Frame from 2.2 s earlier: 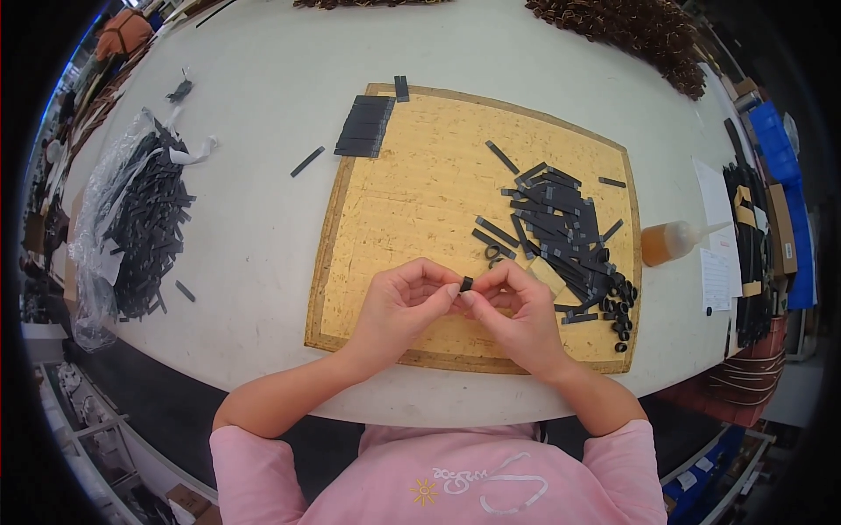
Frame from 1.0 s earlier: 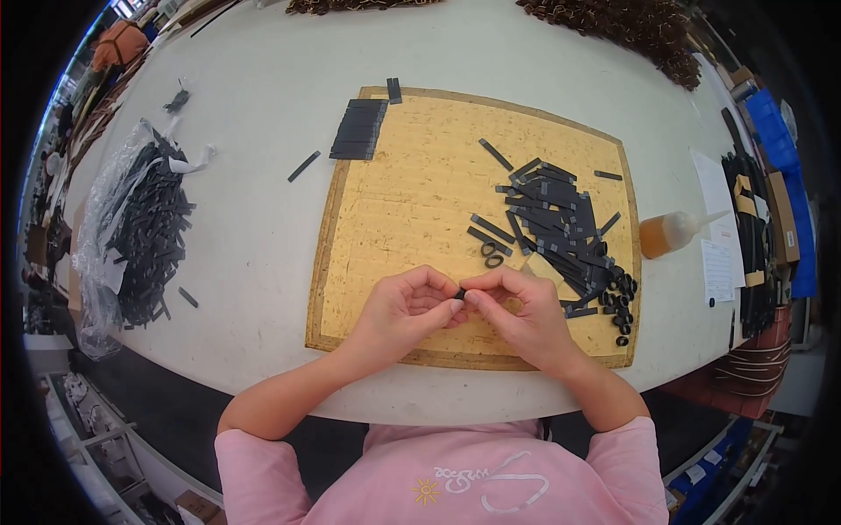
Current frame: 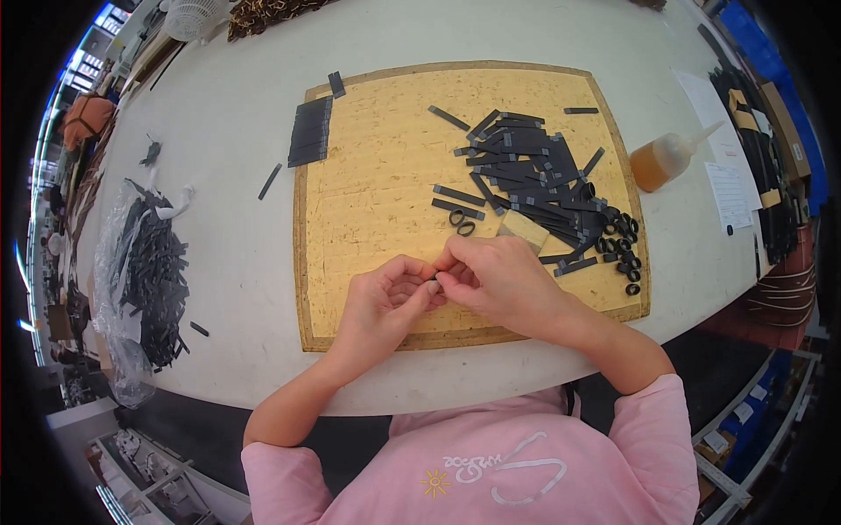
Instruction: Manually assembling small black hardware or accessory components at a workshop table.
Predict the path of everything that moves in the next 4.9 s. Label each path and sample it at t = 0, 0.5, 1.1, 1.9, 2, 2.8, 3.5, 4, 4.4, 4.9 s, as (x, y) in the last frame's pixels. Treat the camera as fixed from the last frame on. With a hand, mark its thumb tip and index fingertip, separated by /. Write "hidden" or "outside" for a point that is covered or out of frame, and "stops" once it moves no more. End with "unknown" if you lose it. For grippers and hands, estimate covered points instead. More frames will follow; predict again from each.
left hand: (430, 284)/(435, 278) (430, 280)/(433, 273) (424, 270)/(416, 280) (419, 278)/(428, 269) (420, 280)/(427, 270) (425, 281)/(427, 272) (423, 274)/(428, 276) (429, 279)/(430, 277) (427, 279)/(429, 278) (417, 267)/(428, 272)
right hand: (440, 280)/(449, 273) (436, 270)/(445, 262) (420, 296)/(435, 273) (441, 277)/(440, 254) (437, 281)/(434, 257) stops

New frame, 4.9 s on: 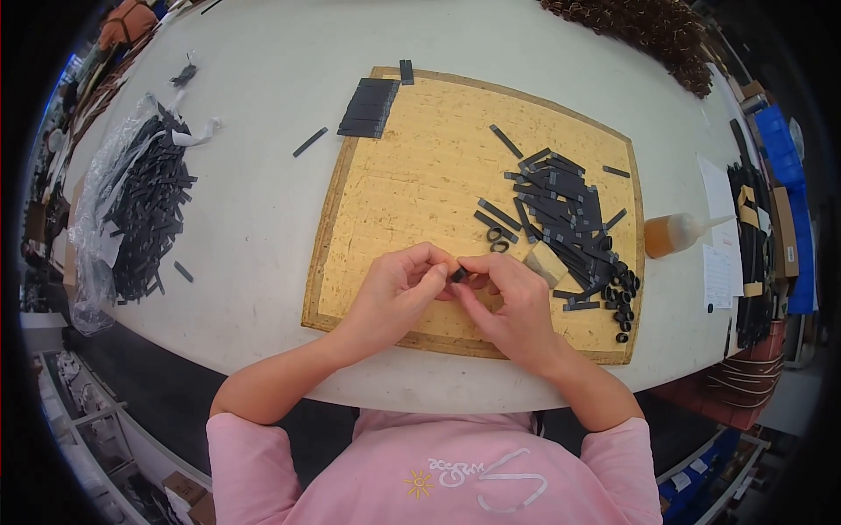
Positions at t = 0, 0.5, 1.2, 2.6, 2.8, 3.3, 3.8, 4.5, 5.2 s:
small black loop: (459, 274) (460, 277) (455, 276) (448, 281) (455, 277) (443, 290) hidden hidden hidden
left hand: (446, 270)/(453, 277) (456, 285)/(456, 279) (450, 281)/(451, 278) (447, 286)/(448, 283) (446, 286)/(446, 281) (436, 276)/(433, 284) (399, 220)/(408, 199) (387, 135)/(383, 102) (367, 169)/(363, 134)
right hand: (460, 289)/(465, 268) (475, 280)/(470, 266) (468, 277)/(468, 271) (458, 282)/(467, 279) (464, 275)/(466, 276) (436, 301)/(462, 283) (617, 278)/(627, 257) (408, 139)/(396, 106) (411, 82)/(417, 74)

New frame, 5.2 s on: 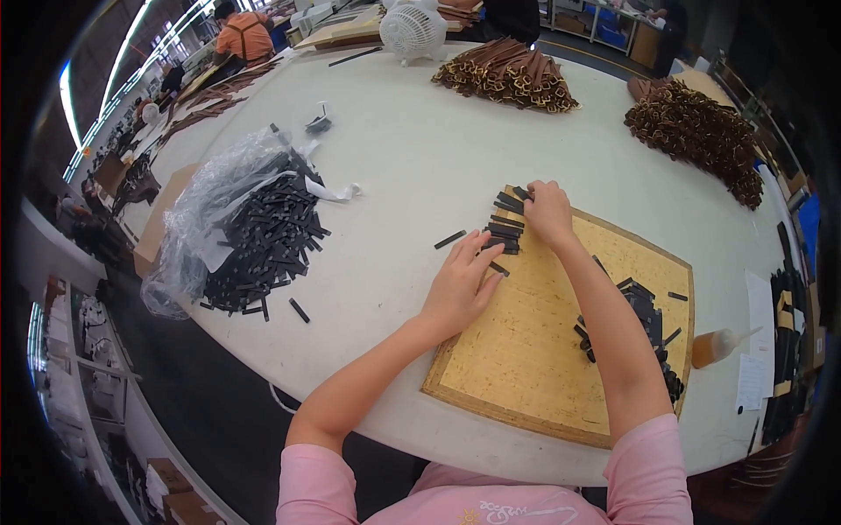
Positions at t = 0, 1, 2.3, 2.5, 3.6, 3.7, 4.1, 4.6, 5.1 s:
short black strip: (524, 193) (565, 352) (553, 385) (559, 382) (567, 378) (566, 378) (570, 381) (557, 383) (554, 388)
short black strip: (520, 194) (543, 370) hidden hidden (508, 352) stops
left hand: (496, 274)/(499, 245) (538, 360)/(529, 363) (550, 387)/(559, 381) (544, 383)/(548, 375) (549, 384)/(550, 373) (548, 382)/(549, 373) (550, 386)/(549, 379) (548, 385)/(542, 383) (548, 391)/(540, 388)
right hand: (528, 200)/(533, 192) (560, 368)/(565, 363) (567, 390)/(560, 383) (571, 384)/(565, 375) (564, 391)/(563, 370) (563, 388)/(562, 371) (565, 393)/(565, 374) (557, 396)/(562, 387) (554, 400)/(559, 392)

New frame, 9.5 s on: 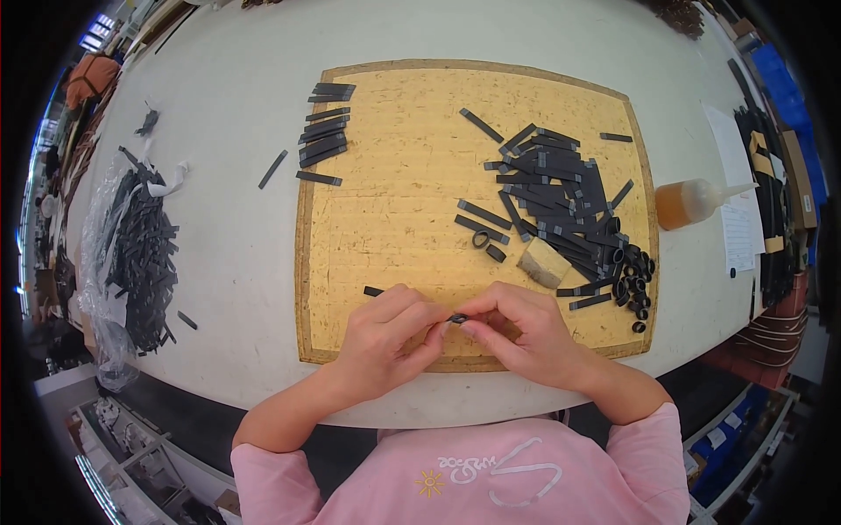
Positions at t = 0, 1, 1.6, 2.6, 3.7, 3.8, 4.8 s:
left hand: (439, 326)/(445, 316) (440, 328)/(446, 319) (437, 326)/(444, 315) (444, 331)/(450, 316) (452, 337)/(451, 321) (452, 337)/(452, 321) (438, 323)/(442, 311)
right hand: (466, 327)/(465, 312) (468, 329)/(468, 316) (468, 327)/(472, 315) (460, 333)/(476, 324) (475, 321)/(465, 334) (475, 322)/(465, 334) (464, 320)/(468, 314)

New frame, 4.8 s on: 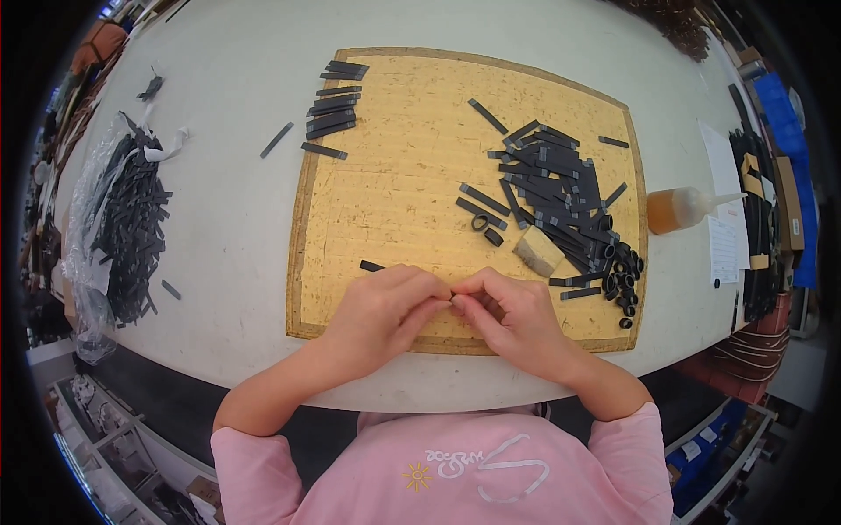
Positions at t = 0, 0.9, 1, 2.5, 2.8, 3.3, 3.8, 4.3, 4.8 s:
short black strip: (451, 297) (446, 292) (445, 290) (452, 297) (443, 291) (450, 281) (454, 274) (444, 261) (436, 273)
left hand: (431, 303)/(437, 291) (436, 304)/(436, 295) (436, 301)/(436, 292) (442, 304)/(444, 297) (439, 301)/(445, 288) (432, 285)/(435, 268) (442, 286)/(443, 278) (436, 279)/(435, 262) (429, 285)/(435, 274)
right hand: (458, 301)/(462, 296) (453, 292)/(441, 282) (453, 290)/(442, 280) (460, 297)/(451, 293) (458, 299)/(451, 284) (452, 294)/(455, 280) (462, 288)/(462, 279) (458, 282)/(453, 276) (451, 280)/(445, 267)

